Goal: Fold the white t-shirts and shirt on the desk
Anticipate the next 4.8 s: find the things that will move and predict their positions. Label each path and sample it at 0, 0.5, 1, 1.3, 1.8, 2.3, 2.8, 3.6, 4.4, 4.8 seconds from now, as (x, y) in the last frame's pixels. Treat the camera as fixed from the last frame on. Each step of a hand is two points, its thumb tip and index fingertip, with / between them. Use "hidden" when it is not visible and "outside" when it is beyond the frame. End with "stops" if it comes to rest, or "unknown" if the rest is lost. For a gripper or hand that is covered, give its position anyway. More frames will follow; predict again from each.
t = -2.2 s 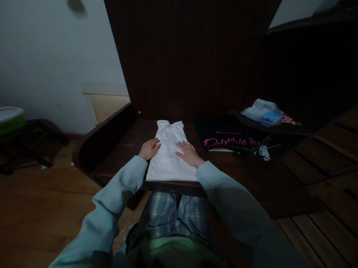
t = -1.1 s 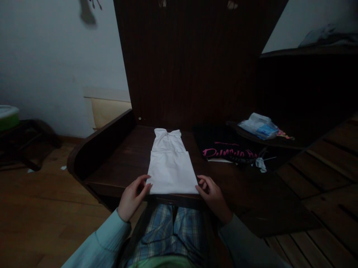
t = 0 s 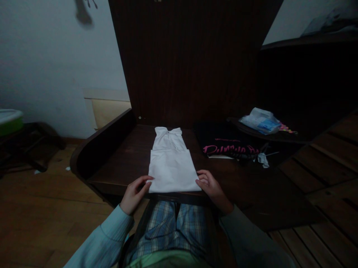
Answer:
white t-shirt: (171, 162) (171, 163) (171, 167) (172, 168) (171, 169) (171, 173) (171, 172) (171, 160) stops
left hand: (151, 183)/(153, 180) (151, 187)/(154, 184) (149, 192)/(152, 190) (157, 161)/(159, 158) (160, 145)/(160, 135) (158, 143)/(157, 137) (159, 145)/(161, 137) (159, 159)/(162, 148) (159, 166)/(163, 162) (155, 161)/(158, 164)
right hand: (196, 180)/(198, 174) (197, 186)/(197, 181) (200, 190)/(198, 191) (185, 164)/(182, 162) (176, 143)/(177, 137) (178, 142)/(177, 137) (178, 141)/(177, 137) (187, 161)/(185, 147) (188, 168)/(181, 161) (190, 165)/(187, 163)

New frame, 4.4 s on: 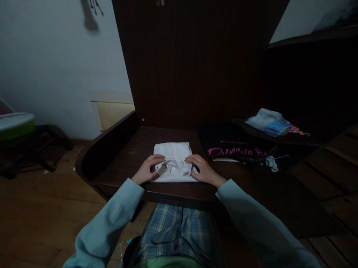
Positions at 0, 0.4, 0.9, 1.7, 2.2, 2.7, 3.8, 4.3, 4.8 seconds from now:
white t-shirt: (173, 162) (174, 162) (173, 162) (171, 156) (174, 153) (174, 148) (173, 144) stops
left hand: (162, 169)/(166, 164) (158, 163)/(161, 166) (158, 159)/(160, 156) (148, 154)/(150, 152) (149, 155)/(151, 154) (151, 141)/(151, 139) (164, 150)/(163, 141) (166, 150)/(165, 140) (162, 145)/(160, 139)
right hand: (191, 171)/(185, 164) (193, 167)/(190, 166) (184, 183)/(180, 176) (184, 174)/(180, 172) (181, 170)/(176, 162) (185, 159)/(182, 156) (183, 152)/(187, 147) (181, 150)/(181, 143) (185, 147)/(184, 143)

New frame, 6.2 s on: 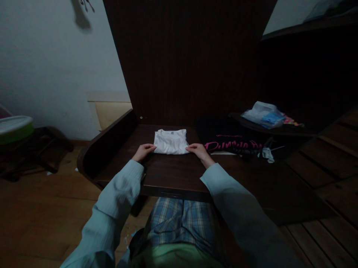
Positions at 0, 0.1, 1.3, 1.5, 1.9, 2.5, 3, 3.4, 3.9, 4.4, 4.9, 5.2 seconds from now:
white t-shirt: (171, 141) (171, 142) (168, 141) (169, 142) (169, 144) (169, 147) (169, 150) (171, 154) (171, 154) (171, 150) stops
left hand: (157, 148)/(155, 148) (157, 148)/(155, 148) (148, 142)/(146, 144) (149, 141)/(149, 143) (155, 147)/(153, 143) (153, 148)/(156, 143) (156, 150)/(159, 150) (160, 150)/(159, 140) (159, 146)/(158, 139) (158, 144)/(160, 138) (158, 145)/(158, 137) (152, 143)/(149, 141)
right hand: (185, 149)/(187, 149) (185, 149)/(187, 149) (187, 144)/(188, 144) (185, 145)/(187, 144) (184, 149)/(183, 148) (184, 149)/(181, 142) (185, 150)/(181, 152) (185, 148)/(184, 143) (183, 146)/(180, 143) (184, 142)/(181, 137) (180, 144)/(182, 137) (185, 144)/(189, 139)

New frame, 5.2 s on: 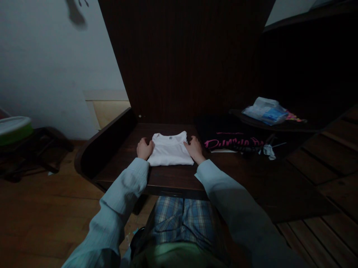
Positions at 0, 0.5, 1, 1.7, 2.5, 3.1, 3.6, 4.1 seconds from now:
white t-shirt: (169, 150) (170, 151) (171, 154) (172, 157) stops
left hand: (152, 141)/(149, 140) (158, 146)/(157, 145) (159, 148)/(155, 138) (156, 142)/(154, 142) (152, 140)/(151, 141) (151, 140)/(150, 141) (152, 142)/(151, 139) (153, 144)/(153, 140)
right hand: (185, 143)/(189, 138) (184, 146)/(185, 149) (187, 146)/(186, 141) (189, 146)/(186, 143) (188, 146)/(185, 143) (190, 144)/(186, 142) (188, 143)/(184, 138) (186, 144)/(183, 139)

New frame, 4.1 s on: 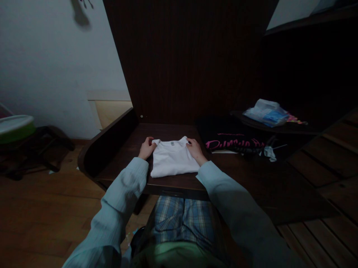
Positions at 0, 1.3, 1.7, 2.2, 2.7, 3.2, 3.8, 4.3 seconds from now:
white t-shirt: (172, 158) (173, 157) (173, 155) (173, 155) (172, 152) (171, 151) stops
left hand: (155, 144)/(154, 140) (155, 146)/(153, 151) (157, 146)/(154, 149) (157, 146)/(151, 149) (156, 146)/(152, 152) (155, 147)/(153, 149) (154, 146)/(152, 153) (152, 149)/(148, 154)
right hand: (187, 144)/(184, 140) (189, 146)/(188, 151) (189, 145)/(188, 148) (188, 145)/(190, 147) (187, 144)/(189, 150) (186, 145)/(189, 148) (186, 146)/(191, 152) (186, 146)/(191, 149)

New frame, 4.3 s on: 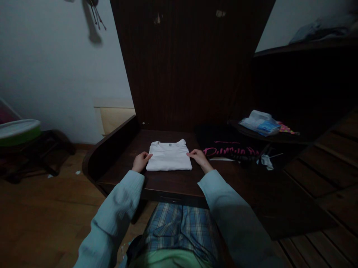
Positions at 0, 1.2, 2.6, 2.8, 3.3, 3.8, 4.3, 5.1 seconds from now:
white t-shirt: (169, 156) (169, 156) (223, 136) (223, 136) (227, 137) stops
left hand: (152, 155)/(149, 159) (151, 156)/(149, 163) (211, 139)/(212, 135) (209, 139)/(209, 134) (152, 145)/(153, 142) (172, 156)/(170, 148) (172, 156)/(168, 149) unknown
right hand: (185, 153)/(190, 156) (189, 157)/(191, 161) (239, 140)/(236, 138) (240, 140)/(237, 139) (195, 144)/(190, 136) (177, 158)/(178, 146) (176, 160)/(178, 151) unknown

